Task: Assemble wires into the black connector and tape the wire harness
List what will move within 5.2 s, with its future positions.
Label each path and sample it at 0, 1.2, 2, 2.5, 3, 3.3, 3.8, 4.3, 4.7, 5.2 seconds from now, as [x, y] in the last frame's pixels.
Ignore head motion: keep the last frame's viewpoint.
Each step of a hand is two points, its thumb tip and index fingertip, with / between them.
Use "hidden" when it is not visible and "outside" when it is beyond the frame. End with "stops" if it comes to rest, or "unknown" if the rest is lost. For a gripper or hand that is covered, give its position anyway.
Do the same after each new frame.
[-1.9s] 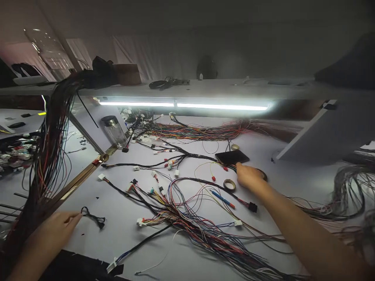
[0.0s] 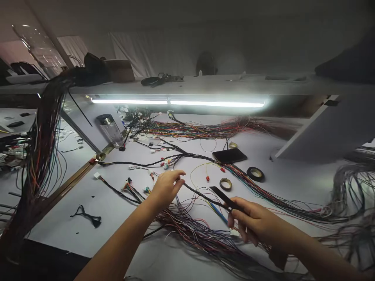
wire harness with black connector: [183, 215] [182, 223] [183, 222] [183, 224] [183, 224] [183, 224] [188, 227] stops
black utility knife: [226, 199] [206, 177] [196, 192] [197, 194] [206, 199] [211, 202] [214, 202] [210, 201] [217, 207] [225, 211]
left hand: [182, 181]/[185, 175] [187, 191]/[188, 191] [185, 190]/[186, 192] [185, 190]/[185, 192] [185, 189]/[186, 192] [185, 189]/[186, 191] [198, 199]/[201, 202] stops
right hand: [230, 212]/[229, 221] [207, 184]/[202, 186] [203, 196]/[205, 198] [211, 202]/[208, 201] [225, 208]/[219, 207] [229, 211]/[225, 211] [227, 209]/[227, 212] [229, 214]/[223, 210] [237, 221]/[231, 216] [251, 224]/[241, 221]

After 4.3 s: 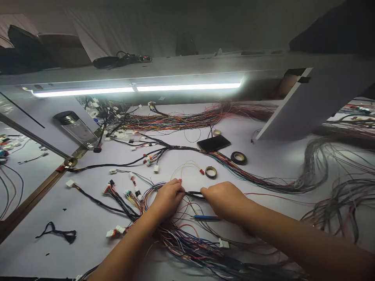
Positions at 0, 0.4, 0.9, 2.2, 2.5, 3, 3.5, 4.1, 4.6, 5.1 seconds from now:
wire harness with black connector: [177, 222] [177, 224] [177, 223] [191, 224] [192, 224] [192, 225] [193, 226] [195, 225] [194, 224] [139, 215]
black utility knife: [196, 193] [203, 197] [211, 200] [218, 201] [217, 199] [229, 205] [238, 207] [235, 209] [246, 216] [240, 170]
left hand: [182, 192]/[186, 196] [182, 192]/[186, 196] [183, 192]/[186, 197] [203, 198]/[206, 200] [203, 197]/[207, 199] [203, 197]/[207, 200] [203, 197]/[208, 198] [204, 199]/[214, 200] [202, 199]/[212, 198] [164, 145]/[165, 141]
right hand: [215, 203]/[208, 199] [222, 207]/[217, 204] [235, 208]/[226, 207] [239, 208]/[231, 208] [239, 208]/[231, 208] [251, 218]/[244, 217] [263, 223]/[254, 221] [261, 224]/[251, 222] [270, 223]/[260, 222] [242, 175]/[231, 165]

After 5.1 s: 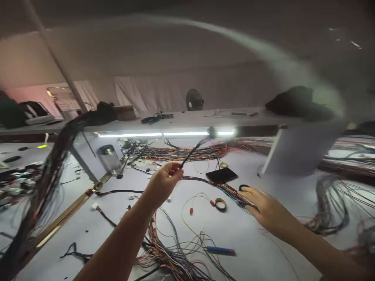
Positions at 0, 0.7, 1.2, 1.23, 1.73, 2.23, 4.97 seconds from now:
wire harness with black connector: [164, 226] [80, 253] [85, 266] [88, 266] [103, 258] [121, 249] [127, 255]
left hand: [183, 172]/[183, 170] [74, 220]/[80, 217] [98, 264]/[108, 243] [99, 264]/[109, 242] [107, 258]/[119, 234] [119, 238]/[124, 220] outside
right hand: [248, 205]/[237, 195] [105, 260]/[102, 260] unknown

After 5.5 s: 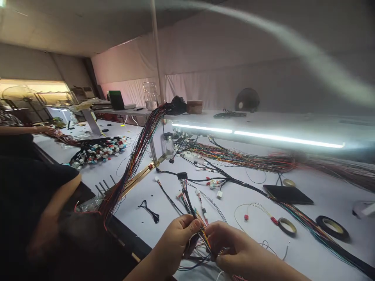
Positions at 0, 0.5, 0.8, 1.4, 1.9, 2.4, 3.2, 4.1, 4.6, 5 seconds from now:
wire harness with black connector: [200, 230] [208, 234] [210, 230] [213, 224] [264, 231] [260, 241] [258, 251] [260, 262] [258, 263] [263, 271]
left hand: [201, 218]/[202, 228] [205, 216]/[208, 215] [203, 205]/[203, 204] [203, 182]/[205, 186] [277, 235]/[275, 245] unknown
right hand: [221, 265]/[205, 241] [212, 239]/[212, 244] [241, 214]/[238, 215] [235, 251]/[245, 264] [293, 205]/[277, 199] [269, 211]/[263, 218] [265, 219]/[258, 225] [265, 228]/[254, 228] [269, 267]/[264, 261] outside

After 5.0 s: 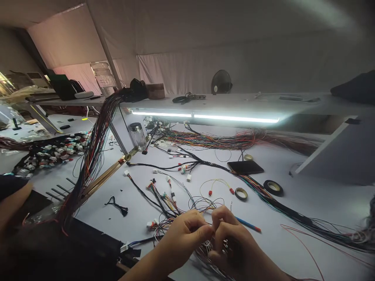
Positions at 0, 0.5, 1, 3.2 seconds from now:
wire harness with black connector: [205, 240] [199, 232] [197, 232] [196, 223]
left hand: [212, 227]/[210, 235] [201, 209]/[198, 220] [180, 189]/[183, 177] [185, 241]/[193, 228]
right hand: [212, 255]/[220, 253] [201, 275]/outside unknown

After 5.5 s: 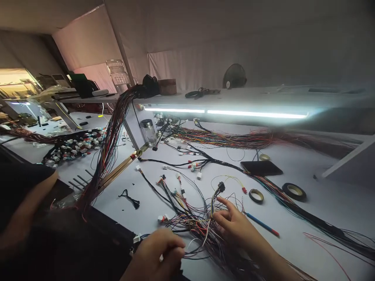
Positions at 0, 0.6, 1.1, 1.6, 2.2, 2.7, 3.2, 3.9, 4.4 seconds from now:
wire harness with black connector: [210, 228] [211, 231] [205, 231] [202, 228] stops
small black tape scrap: hidden [190, 244] [144, 221] [136, 239] [136, 249] [135, 258] [131, 250] [128, 243] hidden
left hand: [185, 248]/[183, 249] [191, 228]/[192, 242] [130, 226]/[142, 221] [126, 247]/[142, 238] [137, 243]/[147, 241] [123, 267]/[140, 254] [135, 279]/outside [126, 248]/[127, 239] unknown
right hand: [213, 211]/[215, 199] [217, 212]/[218, 195] [218, 207]/[228, 217] [150, 246]/[149, 256] [139, 261]/[122, 258] [137, 262]/[136, 277] outside [190, 245]/[180, 227] [249, 200]/[245, 194]

